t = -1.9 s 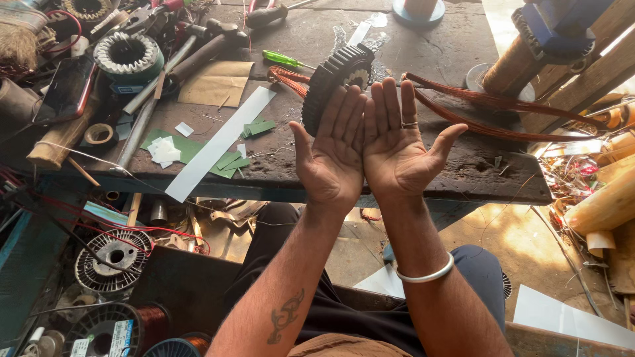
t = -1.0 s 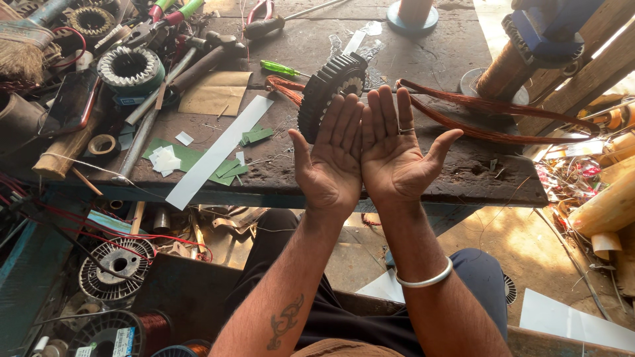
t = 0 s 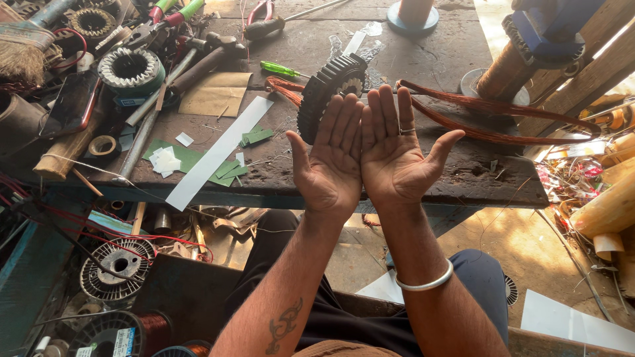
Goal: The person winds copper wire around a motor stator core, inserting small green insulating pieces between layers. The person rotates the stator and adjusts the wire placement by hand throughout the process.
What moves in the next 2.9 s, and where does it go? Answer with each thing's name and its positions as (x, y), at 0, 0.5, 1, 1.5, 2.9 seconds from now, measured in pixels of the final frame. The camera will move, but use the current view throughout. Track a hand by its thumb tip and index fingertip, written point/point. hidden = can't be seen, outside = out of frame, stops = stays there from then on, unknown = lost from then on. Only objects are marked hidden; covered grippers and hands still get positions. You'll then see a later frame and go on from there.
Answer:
right hand: (469, 133)/(402, 90) (469, 133)/(402, 88) (472, 130)/(401, 85) (476, 128)/(402, 81) (357, 298)/(361, 294)

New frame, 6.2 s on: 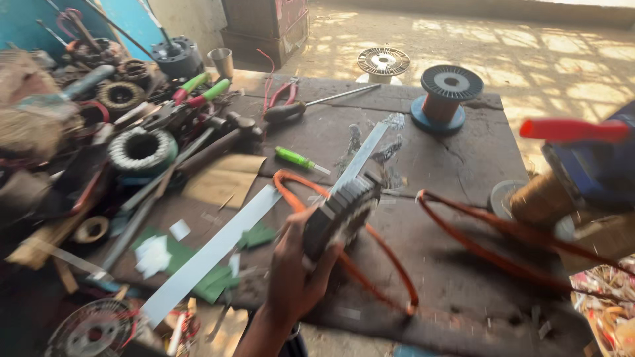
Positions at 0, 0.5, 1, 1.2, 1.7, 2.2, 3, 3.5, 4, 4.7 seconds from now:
black ribbed stator core: (342, 215) (348, 230) (345, 221) (343, 225) (340, 224) stops
copper wire coil: (347, 243) (350, 244) (342, 252) (340, 254) (335, 258) (335, 260) (324, 265) (317, 271) (300, 265) (300, 265)
small green insulating piece: hidden hidden hidden hidden hidden hidden hidden (273, 240) (316, 237) (385, 232)
left hand: (335, 245)/(319, 214) (341, 261)/(325, 229) (347, 238)/(330, 206) (345, 242)/(327, 209) (338, 259)/(322, 201) (262, 244)/(255, 207) (260, 257)/(258, 235) (266, 237)/(268, 230) (313, 315)/(323, 292) (315, 193)/(323, 184)

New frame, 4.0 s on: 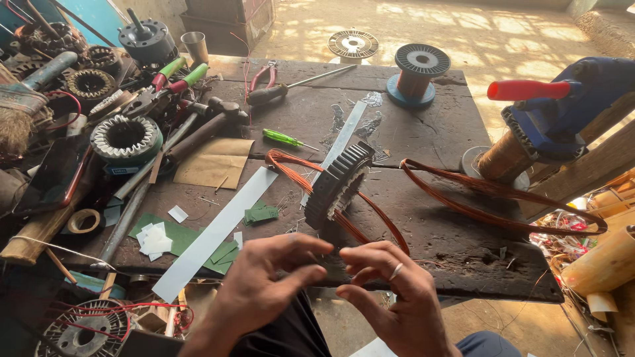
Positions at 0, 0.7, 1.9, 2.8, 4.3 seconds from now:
small green insulating piece: (308, 205) (371, 193) (367, 242) (381, 251) (361, 234)
left hand: (317, 271)/(324, 249) (304, 163)/(310, 154) (364, 251)/(373, 225) (365, 251)/(369, 240) (351, 235)/(351, 218)
right hand: (340, 290)/(345, 255) (366, 199)/(372, 183) (389, 247)/(388, 226) (395, 258)/(394, 239) (373, 244)/(377, 231)

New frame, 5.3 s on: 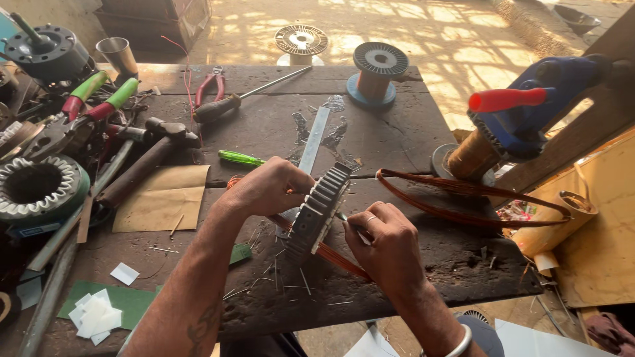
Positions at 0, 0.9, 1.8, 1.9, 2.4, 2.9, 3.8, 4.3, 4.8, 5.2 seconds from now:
black ribbed stator core: (319, 213) (317, 213) (304, 211) (305, 211) (307, 211) (315, 215) stops
copper wire coil: (313, 238) (315, 245) (312, 251) (312, 249) (313, 247) (329, 237) (337, 234) (332, 231) stops
left hand: (303, 200)/(319, 191) (305, 202)/(317, 192) (303, 201)/(309, 193) (304, 203)/(311, 194) (300, 201)/(307, 193) (282, 234)/(304, 209) (302, 234)/(307, 230) (302, 222)/(307, 224) (303, 220)/(305, 224) (300, 224)/(306, 225)
right hand: (347, 225)/(352, 222) (346, 227)/(351, 217) (345, 220)/(346, 214) (343, 219)/(344, 213) (341, 217)/(343, 214) (344, 271)/(339, 237) (337, 258)/(332, 245) (340, 255)/(337, 243) (344, 248)/(349, 222) (343, 248)/(346, 223)

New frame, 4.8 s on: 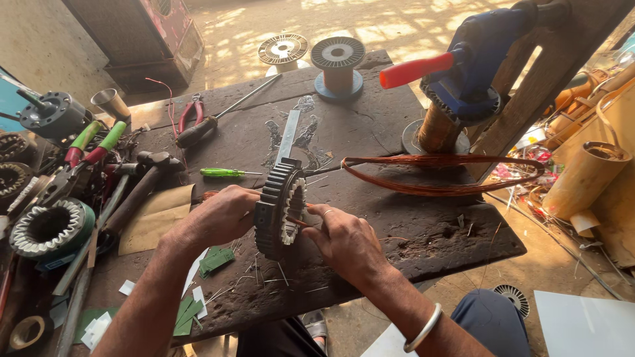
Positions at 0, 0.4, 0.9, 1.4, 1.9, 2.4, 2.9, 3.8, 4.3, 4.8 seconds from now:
copper wire coil: (292, 215) (292, 216) (293, 215) (292, 217) (292, 212) (289, 209) (288, 208) (287, 209) (284, 207) (275, 210)
left hand: (268, 213)/(272, 216) (266, 217)/(273, 217) (266, 219)/(279, 215) (263, 219)/(276, 215) (264, 214)/(271, 212) (259, 214)/(268, 208) (265, 216)/(271, 213) (264, 229)/(277, 216) (268, 226)/(281, 212) (265, 222)/(269, 217)
right hand: (305, 231)/(310, 208) (304, 231)/(308, 209) (304, 234)/(306, 222) (305, 240)/(304, 229) (301, 229)/(305, 224) (303, 232)/(307, 226) (304, 232)/(307, 224) (306, 230)/(305, 227) (307, 228)/(309, 228) (259, 307)/(250, 296)

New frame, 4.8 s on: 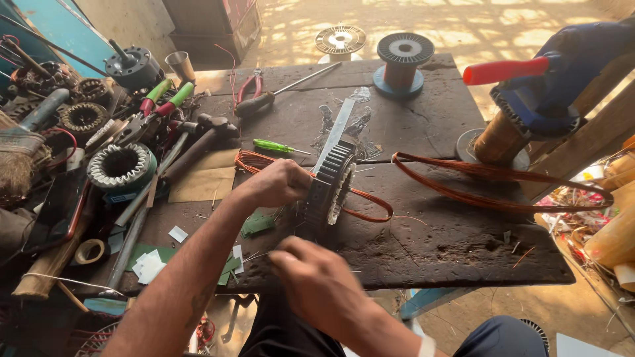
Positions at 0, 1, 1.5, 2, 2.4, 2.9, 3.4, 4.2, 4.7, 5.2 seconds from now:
small green insulating piece: hidden hidden hidden (356, 210) (356, 211) (364, 218) (370, 272) (314, 250) stops
left hand: (302, 196)/(306, 191) (304, 200)/(311, 193) (303, 202)/(311, 194) (307, 200)/(312, 195) (307, 199)/(313, 195) (282, 181)/(280, 159) (363, 286)/(367, 252) (256, 235)/(256, 226) (243, 228)/(241, 216) (252, 243)/(253, 230)
right hand: (288, 269)/(282, 257) (367, 219)/(361, 208) (346, 209)/(346, 198) (345, 212)/(351, 202) (347, 212)/(351, 202) (368, 230)/(364, 210) (383, 284)/(378, 256) (352, 265)/(359, 246) (353, 268)/(356, 249) (336, 271)/(337, 251)

